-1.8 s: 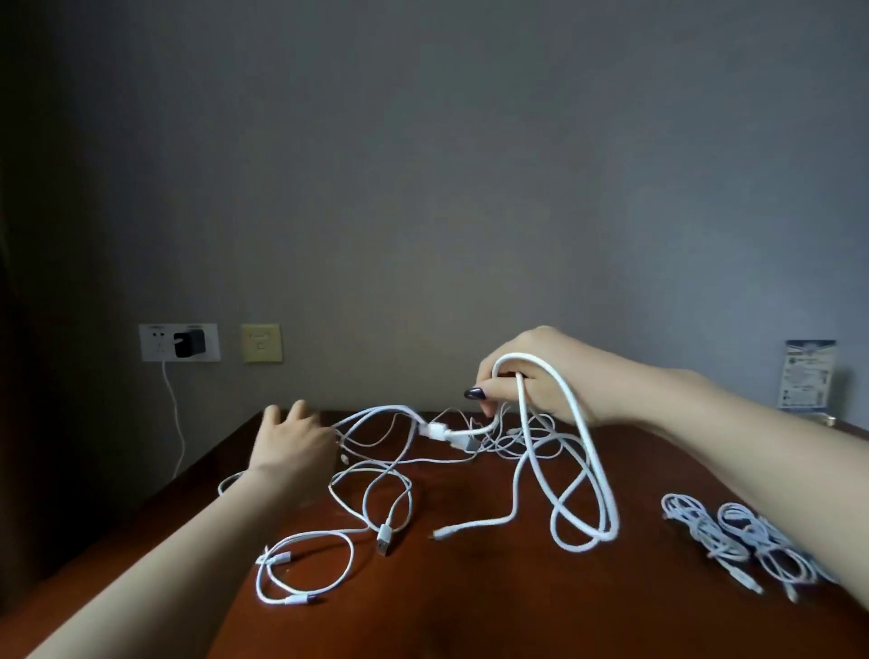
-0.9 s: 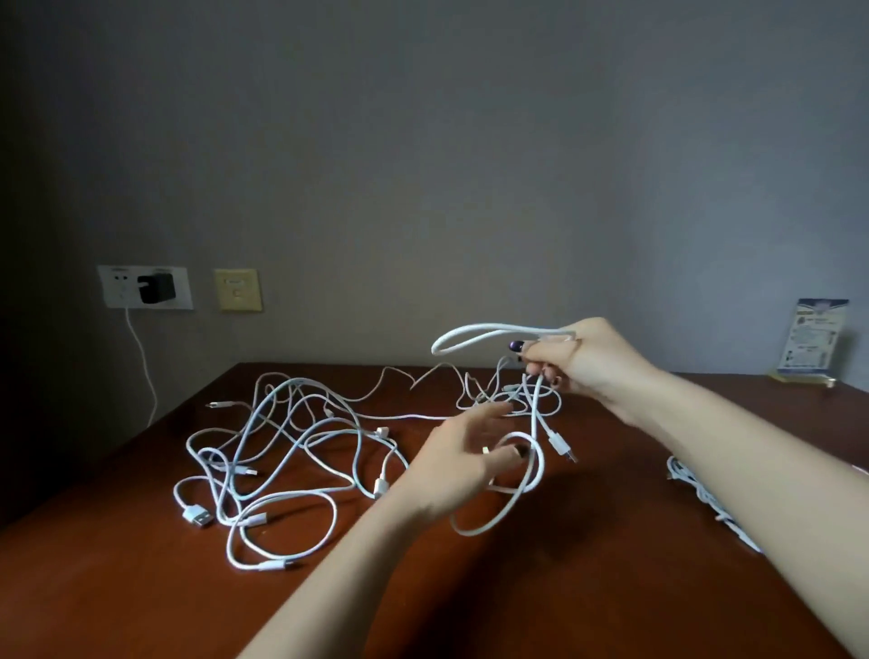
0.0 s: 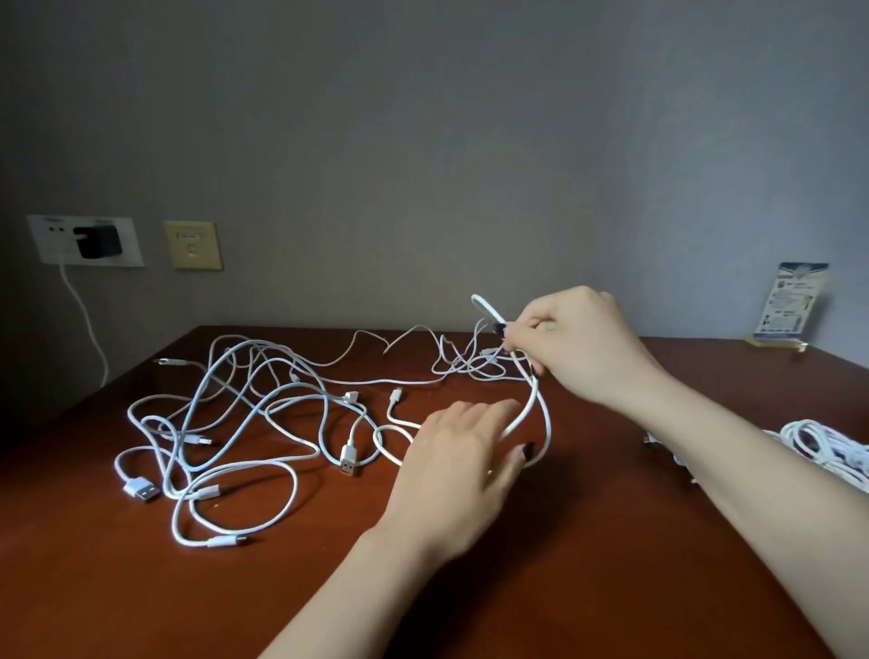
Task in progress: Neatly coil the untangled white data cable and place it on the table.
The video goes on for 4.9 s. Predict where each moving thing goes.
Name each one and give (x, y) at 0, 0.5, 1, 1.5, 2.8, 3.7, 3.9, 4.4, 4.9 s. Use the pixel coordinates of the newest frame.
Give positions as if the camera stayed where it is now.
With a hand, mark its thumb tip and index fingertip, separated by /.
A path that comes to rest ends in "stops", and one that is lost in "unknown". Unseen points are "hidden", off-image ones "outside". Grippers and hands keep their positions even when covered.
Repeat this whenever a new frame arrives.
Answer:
thick white data cable: (532, 397) (457, 430) (436, 391) (448, 430) (498, 450) (497, 450) (498, 449) (485, 424) (443, 394)
left hand: (527, 447)/(519, 420) (423, 350)/(437, 379) (364, 345)/(390, 356) (398, 363)/(425, 362) (527, 497)/(523, 419) (485, 405)/(520, 423) (483, 408)/(517, 431) (496, 414)/(515, 419) (410, 353)/(421, 400)
right hand: (507, 328)/(509, 351) (476, 305)/(475, 318) (479, 388)/(493, 425) (479, 418)/(492, 449) (500, 378)/(489, 387) (518, 386)/(505, 390) (524, 384)/(509, 387) (508, 387)/(517, 390) (472, 416)/(463, 430)

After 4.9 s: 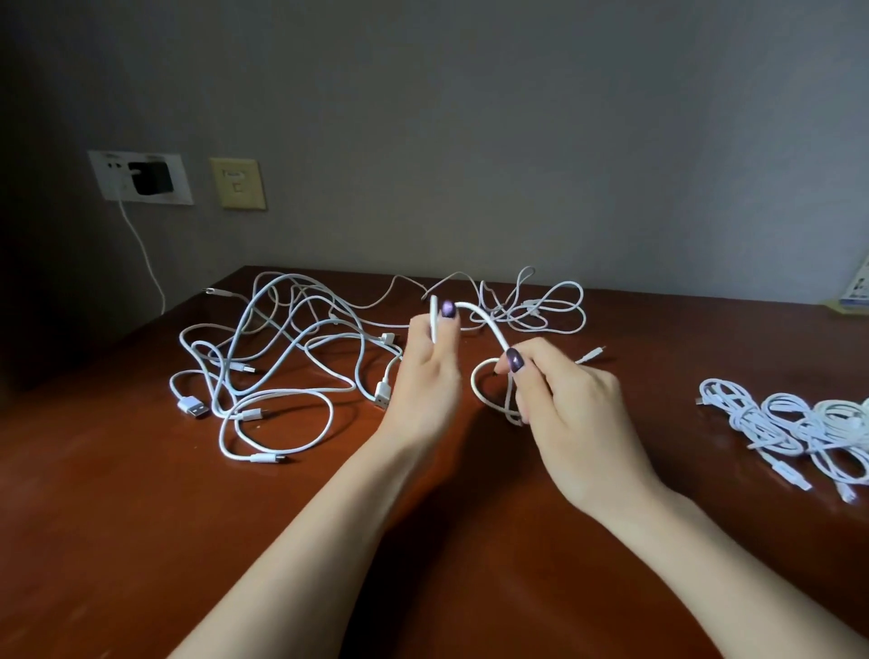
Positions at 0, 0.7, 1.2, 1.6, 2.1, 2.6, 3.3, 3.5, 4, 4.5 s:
thick white data cable: (482, 333) (438, 372) (426, 375) (439, 381) (511, 383) (489, 385) (398, 341) (363, 329) (454, 333) (460, 351)
left hand: (450, 289)/(459, 339) (407, 274)/(434, 302) (413, 267)/(442, 297) (442, 287)/(458, 316) (518, 342)/(536, 363) (502, 399)/(503, 377) (395, 359)/(408, 364) (367, 346)/(372, 338) (469, 334)/(487, 339) (462, 364)/(478, 361)
right hand: (513, 356)/(501, 372) (498, 369)/(495, 385) (469, 436)/(456, 427) (515, 398)/(509, 390) (538, 378)/(534, 373) (549, 381)/(517, 371) (594, 319)/(595, 285) (626, 338)/(628, 305) (528, 372)/(491, 346) (447, 419)/(464, 404)

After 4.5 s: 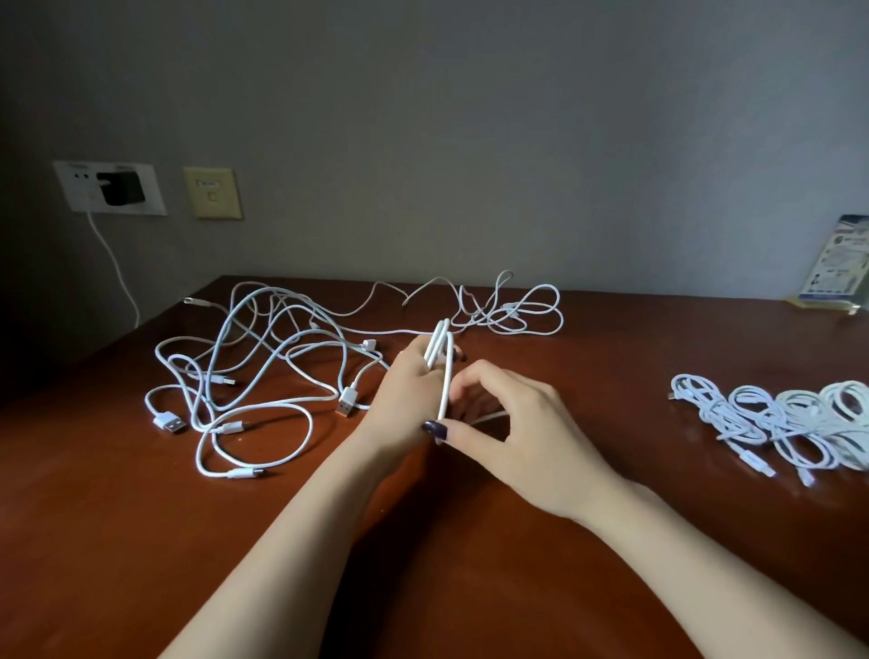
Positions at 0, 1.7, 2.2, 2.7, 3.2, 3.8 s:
thick white data cable: (441, 356) (398, 361) (343, 355) (462, 367) (464, 379) (439, 365)
left hand: (444, 368)/(459, 365) (380, 298)/(403, 323) unknown
right hand: (430, 424)/(446, 408) (472, 384)/(470, 394) (469, 366)/(474, 396) (554, 320)/(551, 356) (525, 349)/(534, 380) (507, 348)/(492, 362)

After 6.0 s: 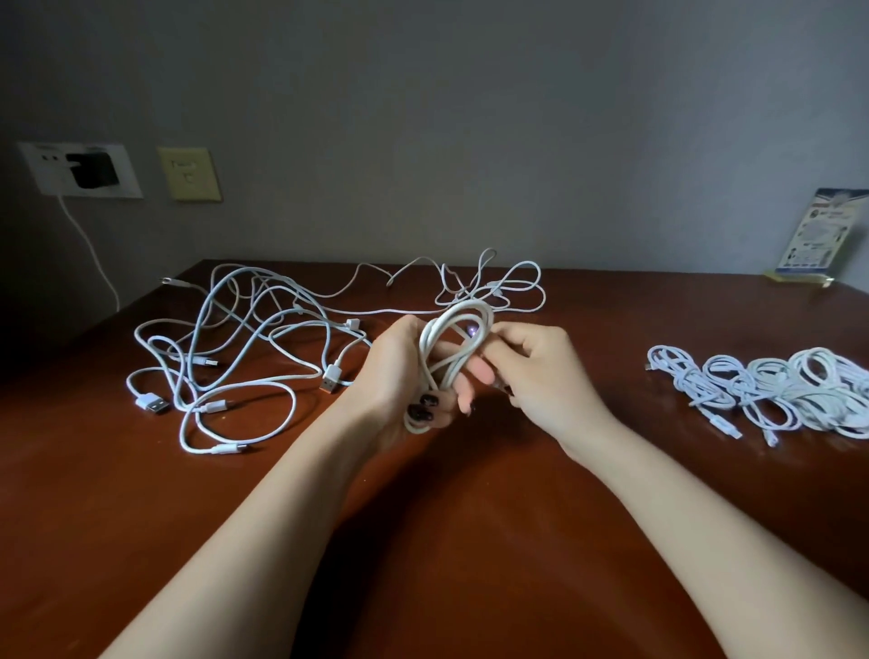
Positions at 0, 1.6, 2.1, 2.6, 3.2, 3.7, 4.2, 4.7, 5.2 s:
thick white data cable: (448, 353) (430, 376) (405, 343) (439, 369) (496, 390) (472, 340) (431, 319) (423, 339) (469, 392)
left hand: (432, 329)/(487, 375) (428, 315)/(409, 368) (371, 288)/(415, 339) (443, 309)/(435, 363) (485, 324)/(493, 393) (441, 287)/(453, 327) (397, 271)/(431, 319) (415, 294)/(402, 349) (463, 361)/(445, 392)

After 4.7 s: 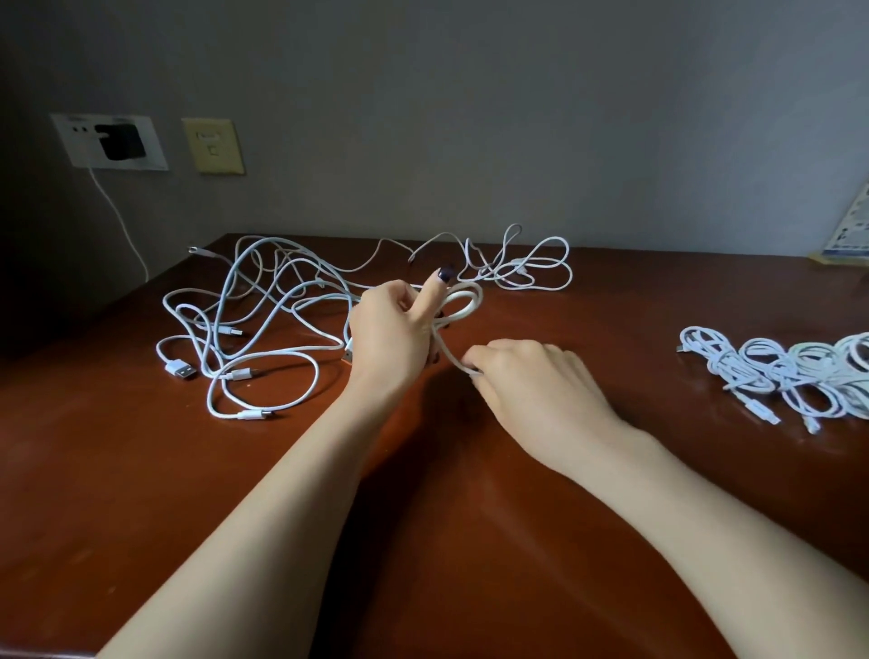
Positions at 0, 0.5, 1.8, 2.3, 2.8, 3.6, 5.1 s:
thick white data cable: (448, 312) (490, 370) (500, 330) (466, 277) (470, 287) (523, 300) (519, 310)
left hand: (441, 266)/(427, 323) (488, 337)/(469, 367) (508, 323)/(519, 323) (464, 290)/(472, 275) (479, 292)/(484, 281) (499, 311)/(509, 292) (526, 320)/(524, 291)
right hand: (473, 357)/(460, 362) (487, 321)/(497, 324) (528, 334)/(513, 312) (499, 318)/(501, 321) (497, 303)/(497, 327) (512, 291)/(535, 320) (533, 299)/(524, 282)

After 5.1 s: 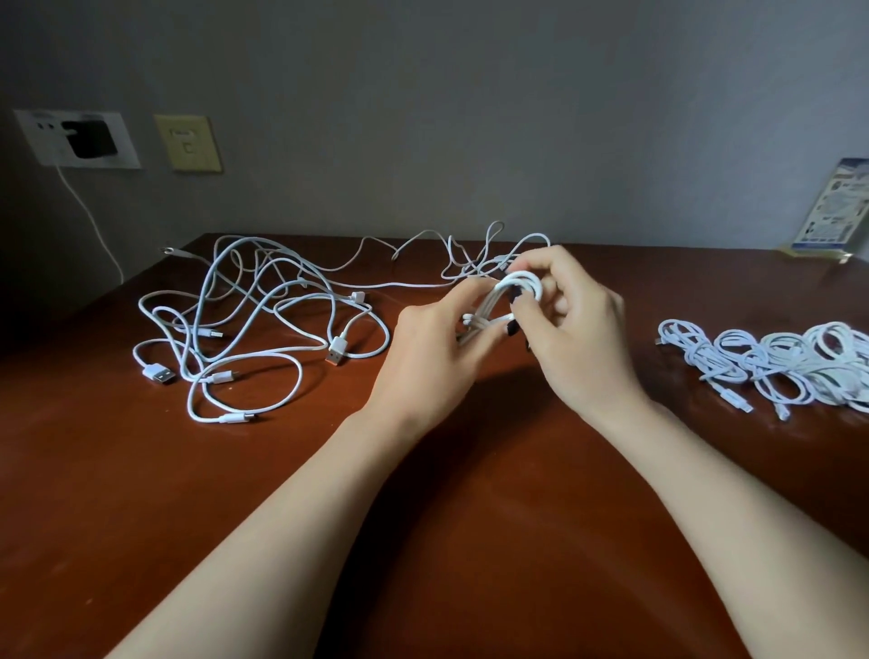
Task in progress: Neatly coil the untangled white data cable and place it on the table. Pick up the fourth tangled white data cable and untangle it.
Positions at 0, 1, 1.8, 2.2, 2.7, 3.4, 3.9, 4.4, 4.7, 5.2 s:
thick white data cable: (496, 306) (495, 299) (537, 305) (637, 336) (601, 350) (601, 350) (601, 350) (601, 350) (601, 350) hidden
tangled white data cables: (247, 327) (247, 327) (247, 327) (247, 327) (247, 327) (237, 319) (234, 323) (249, 295) (209, 284) (168, 158)
left hand: (507, 316)/(505, 286) (487, 312)/(505, 288) (534, 367)/(525, 309) (521, 370)/(524, 331) (522, 363)/(528, 342) (205, 389)/(212, 347) (213, 334)/(221, 340) (197, 150)/(203, 156) (134, 190)/(145, 135) outside
right hand: (514, 295)/(505, 278) (543, 279)/(538, 243) (513, 300)/(528, 276) (622, 334)/(635, 318) (572, 300)/(597, 289) (276, 381)/(238, 353) (251, 286)/(214, 298) (317, 219)/(274, 126) (249, 199)/(245, 236) outside

